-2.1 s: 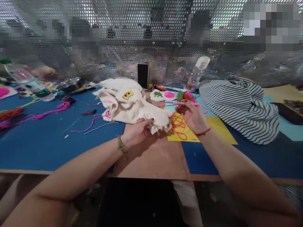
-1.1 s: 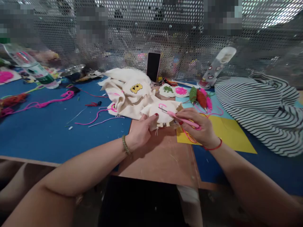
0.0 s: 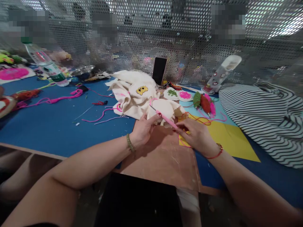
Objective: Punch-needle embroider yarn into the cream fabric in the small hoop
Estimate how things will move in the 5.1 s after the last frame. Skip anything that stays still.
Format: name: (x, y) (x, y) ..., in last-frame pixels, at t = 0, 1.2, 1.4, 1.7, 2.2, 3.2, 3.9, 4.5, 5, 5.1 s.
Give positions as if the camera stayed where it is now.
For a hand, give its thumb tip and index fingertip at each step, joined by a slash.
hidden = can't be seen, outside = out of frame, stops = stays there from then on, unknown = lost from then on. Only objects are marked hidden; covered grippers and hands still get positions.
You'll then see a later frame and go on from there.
pink punch needle: (168, 120) (166, 119) (167, 120) (169, 121) (170, 123) (192, 119) (193, 125) (189, 128) (191, 126) (193, 124)
small hoop with cream fabric: (162, 110) (163, 111) (164, 111) (165, 112) (166, 113) (167, 117) stops
pink yarn strand: (194, 118) (188, 135) (188, 135) (182, 141) (181, 143) (209, 138) (210, 141) (205, 144) (207, 142) (209, 141)
left hand: (163, 113)/(159, 107) (163, 114)/(159, 105) (164, 114)/(161, 107) (167, 117)/(163, 114) (166, 118)/(163, 115) (166, 121)/(164, 114) (169, 124)/(165, 117) (168, 126)/(162, 122) (168, 128)/(163, 119) (169, 128)/(163, 119)
right hand: (173, 130)/(175, 128) (184, 128)/(185, 130) (187, 123)/(178, 120) (173, 129)/(163, 126) (172, 129)/(162, 125) (186, 120)/(183, 117) (185, 125)/(182, 123) (181, 129)/(177, 126) (183, 126)/(180, 123) (184, 125)/(180, 122)

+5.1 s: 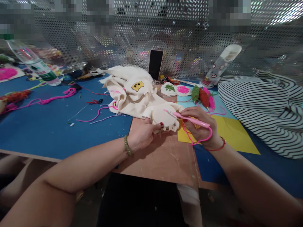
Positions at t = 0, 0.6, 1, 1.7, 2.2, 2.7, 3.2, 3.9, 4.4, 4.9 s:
pink punch needle: (191, 119) (191, 115) (190, 112) (187, 119) (187, 121) (188, 122) (185, 128) stops
pink yarn strand: (208, 137) (210, 131) (209, 128) (207, 136) (206, 138) (206, 139) (201, 144) stops
left hand: (166, 124)/(160, 115) (165, 124)/(162, 112) (163, 123)/(159, 111) (162, 115)/(160, 108) (161, 115)/(160, 109) (162, 116)/(159, 110) (162, 117)/(159, 116) stops
right hand: (182, 121)/(178, 118) (184, 117)/(180, 113) (185, 112)/(180, 111) (180, 122)/(176, 117) (181, 124)/(175, 120) (181, 124)/(175, 120) (177, 129)/(171, 123) (176, 129)/(171, 124) stops

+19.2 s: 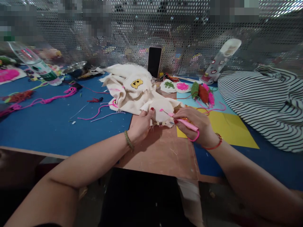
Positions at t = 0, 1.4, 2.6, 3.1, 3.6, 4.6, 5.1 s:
pink yarn strand: (196, 138) (196, 134) (190, 136) (193, 137) (191, 137) (193, 136) (197, 139)
left hand: (155, 109)/(156, 108) (158, 111)/(157, 109) (157, 112)/(158, 113) (158, 111)/(158, 112) (158, 111)/(157, 111) (159, 113)/(159, 115) (158, 113)/(158, 116)

